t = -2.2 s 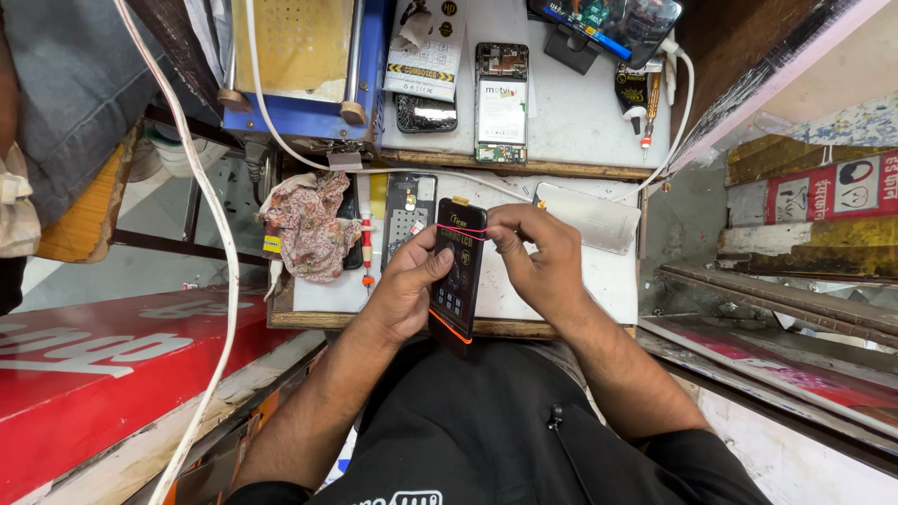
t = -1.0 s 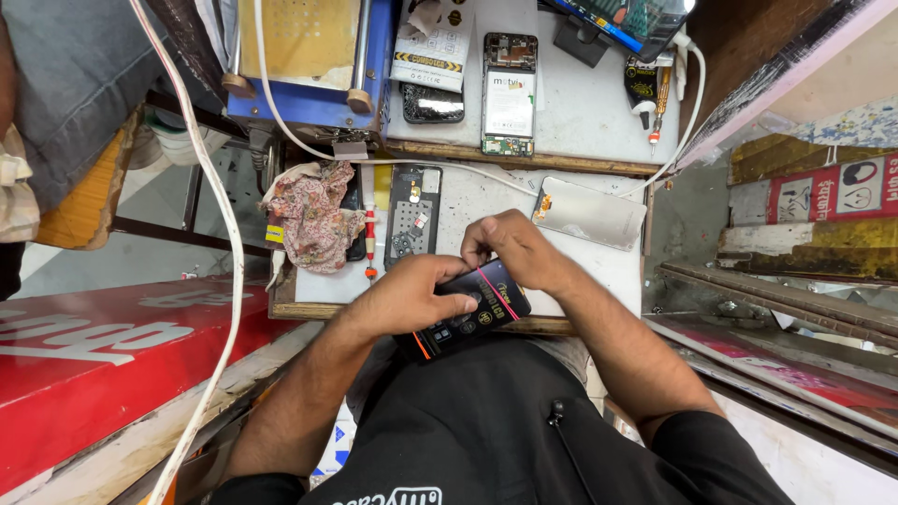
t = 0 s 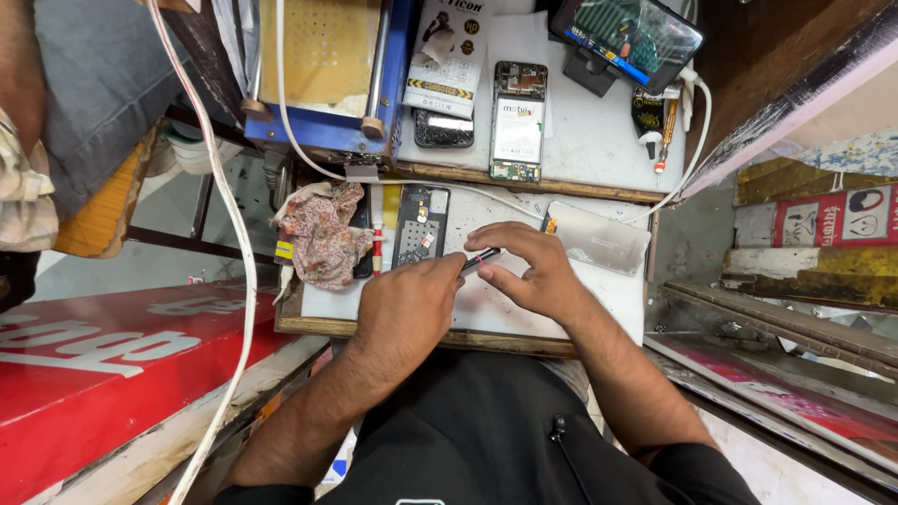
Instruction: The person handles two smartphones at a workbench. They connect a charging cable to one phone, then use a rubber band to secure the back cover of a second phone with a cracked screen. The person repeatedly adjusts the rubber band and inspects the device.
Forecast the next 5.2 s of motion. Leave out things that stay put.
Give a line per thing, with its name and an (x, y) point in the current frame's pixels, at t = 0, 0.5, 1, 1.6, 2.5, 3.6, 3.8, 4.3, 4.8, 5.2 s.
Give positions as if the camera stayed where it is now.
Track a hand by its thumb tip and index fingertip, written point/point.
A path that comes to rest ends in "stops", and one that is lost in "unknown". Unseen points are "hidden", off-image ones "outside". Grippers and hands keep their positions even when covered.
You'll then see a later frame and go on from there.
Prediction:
black phone with printed screen film: (466, 265) (344, 255) (484, 269) (495, 252) (508, 245) (480, 232) (471, 236) stops
pink rubber band: (480, 257) (347, 226) (499, 244) (513, 241) (526, 242) (490, 198) (482, 197) stops
left hand: (461, 283)/(458, 261) (344, 260)/(319, 237) (492, 283)/(481, 247) (485, 266)/(478, 247) (496, 257)/(488, 244) (499, 293)/(442, 212) (484, 295)/(455, 222) (489, 293)/(458, 219) stops
right hand: (481, 271)/(477, 246) (535, 281)/(525, 274) (504, 253)/(485, 242) (512, 254)/(506, 240) (520, 251)/(516, 237) (523, 225)/(495, 209) (508, 246)/(486, 224) (508, 242)/(493, 238) stops

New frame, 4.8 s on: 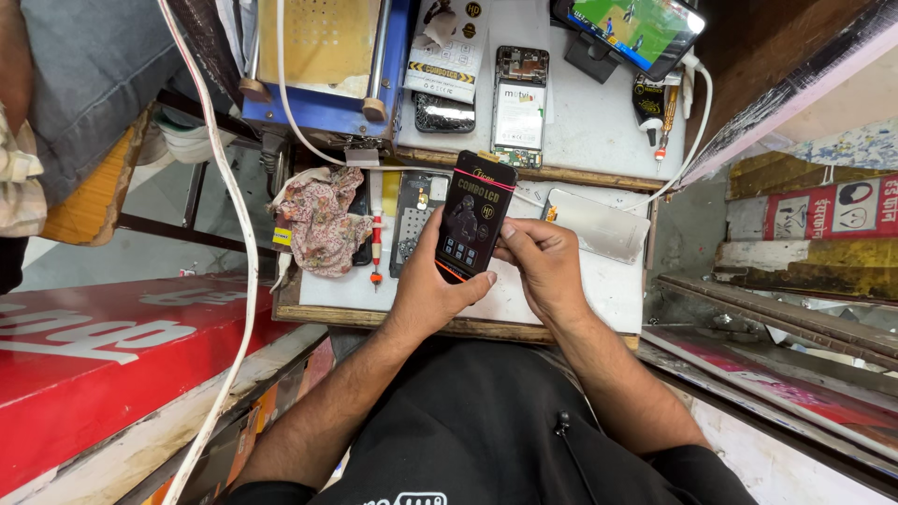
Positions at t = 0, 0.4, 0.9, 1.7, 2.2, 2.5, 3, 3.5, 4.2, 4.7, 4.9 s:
black phone with printed screen film: (473, 219) (469, 220) (379, 209) (96, 89) (88, 74) (61, 114) hidden hidden hidden hidden hidden
pink rubber band: (483, 181) (479, 181) (380, 165) (56, 43) outside hidden hidden hidden hidden hidden hidden
backless phone with exposed white battery: (519, 107) (519, 107) (519, 107) (519, 107) (519, 107) (520, 103) (523, 149) (507, 264) (529, 283) stops
red and white screwdriver: (376, 238) (376, 238) (376, 238) (376, 238) (376, 238) (376, 238) (376, 238) (376, 238) (376, 238) (381, 246) (411, 226)
left hand: (493, 278)/(454, 201) (491, 278)/(454, 207) (415, 259)/(354, 194) (192, 147)/(93, 108) (167, 110)/(66, 72) (101, 115)/(30, 116) (421, 272)/(421, 253) (489, 280)/(496, 263) (391, 270)/(376, 255) (376, 281)/(370, 252) (408, 273)/(410, 252)
right hand: (510, 226)/(494, 223) (505, 226)/(489, 222) (510, 236)/(493, 229) (547, 258)/(539, 251) (516, 170)/(547, 119) (519, 154)/(552, 117) (534, 202)/(529, 195) (529, 272)/(514, 252) (552, 264)/(538, 253) stops

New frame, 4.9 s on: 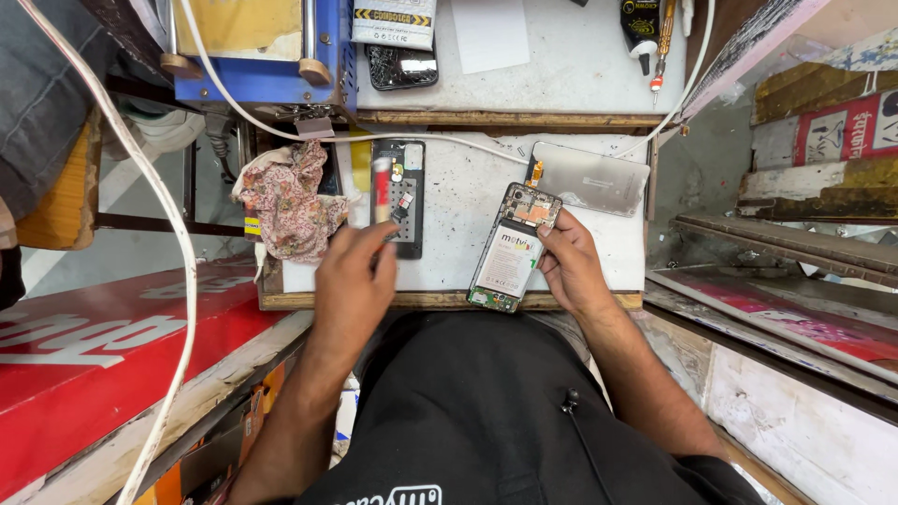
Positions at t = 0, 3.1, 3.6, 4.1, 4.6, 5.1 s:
backless phone with exposed white battery: (514, 248) (504, 252) (508, 252) (510, 243) (516, 243) (503, 217)
red and white screwdriver: (382, 199) (474, 55) stops

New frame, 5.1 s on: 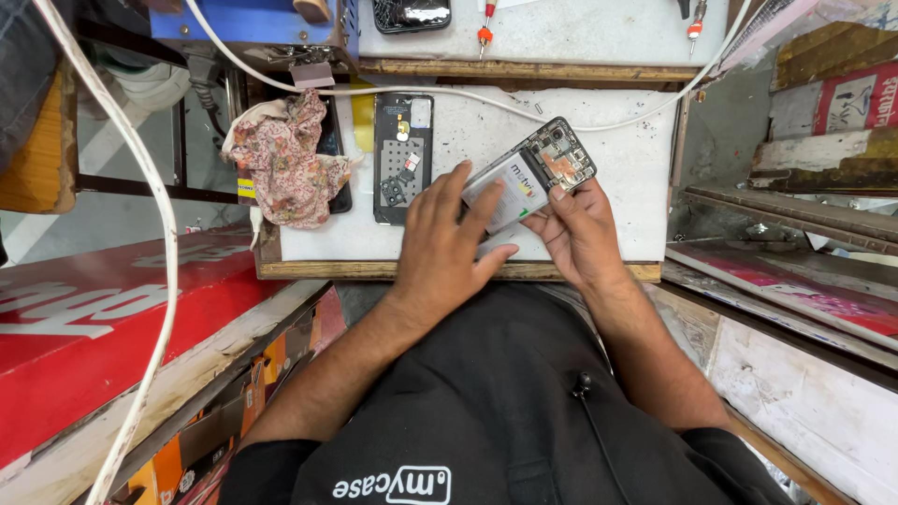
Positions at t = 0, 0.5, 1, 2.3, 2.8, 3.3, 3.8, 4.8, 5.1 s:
backless phone with exposed white battery: (516, 182) (523, 180) (505, 169) (453, 180) (452, 180) (547, 171) (584, 184) (588, 169) (573, 163)
white charging cable: (452, 91) (452, 91) (452, 91) (443, 88) (443, 87) (484, 85) (497, 88) (386, 183) (383, 177)
left hand: (509, 249)/(494, 182) (517, 227)/(536, 172) (515, 213)/(510, 151) (397, 165)/(480, 154) (397, 168)/(480, 152) (561, 207)/(561, 138) (514, 180)/(522, 131) (349, 441)/(417, 429) (463, 251)/(469, 229)
right hand: (556, 189)/(547, 166) (553, 186)/(547, 166) (586, 137)/(559, 134) outside outside (587, 184)/(566, 178) (611, 189)/(590, 173) (601, 179)/(584, 154) (587, 175)/(566, 160)

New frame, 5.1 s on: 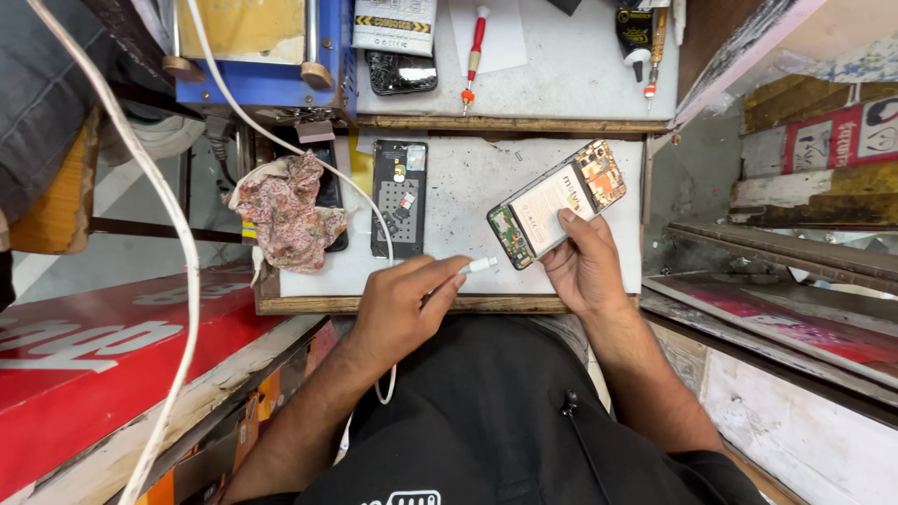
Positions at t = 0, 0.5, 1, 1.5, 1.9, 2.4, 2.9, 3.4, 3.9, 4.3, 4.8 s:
backless phone with exposed white battery: (556, 203) (558, 201) (564, 200) (561, 200) (545, 193) (531, 181) (484, 185) (491, 189) (497, 197) (502, 203) (504, 206)
left hand: (454, 286)/(459, 265) (474, 258)/(470, 242) (476, 254)/(469, 236) (475, 251)/(467, 236) (505, 246)/(483, 190) (532, 212)/(541, 157) (446, 166)/(507, 171) (453, 172)/(513, 177) (458, 179)/(517, 190) (468, 183)/(525, 194) (475, 185)/(530, 200)
right hand: (568, 213)/(549, 200) (570, 211)/(551, 197) (572, 211)/(553, 196) (564, 213)/(545, 201) (541, 210)/(525, 199) (563, 221)/(530, 218) (555, 227)/(543, 227) (555, 209)/(543, 200) (535, 201)/(561, 154) (543, 180)/(553, 152) (540, 172)/(556, 156)

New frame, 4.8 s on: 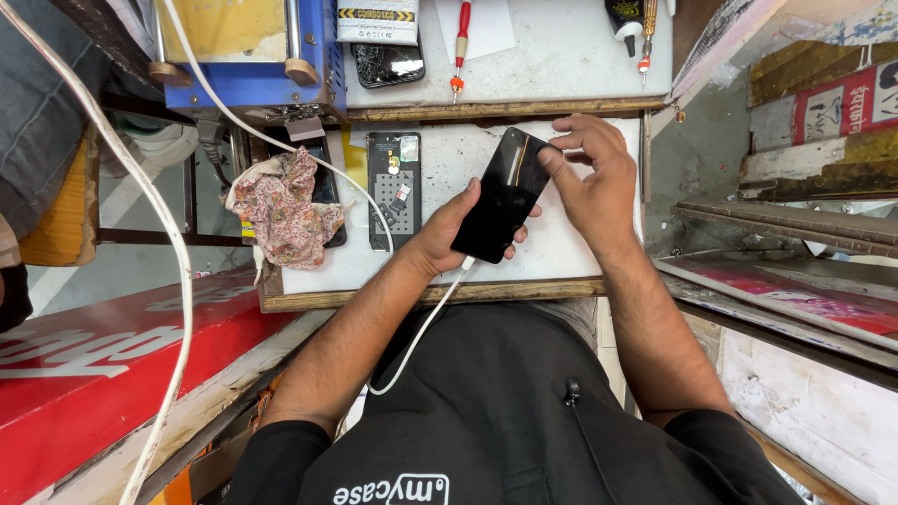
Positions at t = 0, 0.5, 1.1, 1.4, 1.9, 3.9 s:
backless phone with exposed white battery: (502, 195) (502, 197) (505, 200) (507, 202) (508, 197) (516, 206)
left hand: (472, 175)/(529, 188) (474, 177)/(527, 188) (477, 180)/(526, 194) (476, 180)/(528, 196) (475, 173)/(525, 200) (490, 185)/(536, 197)
right hand: (537, 158)/(552, 141) (534, 153)/(551, 146) (511, 160)/(532, 138) (512, 153)/(527, 139) (495, 202)/(529, 129) unknown

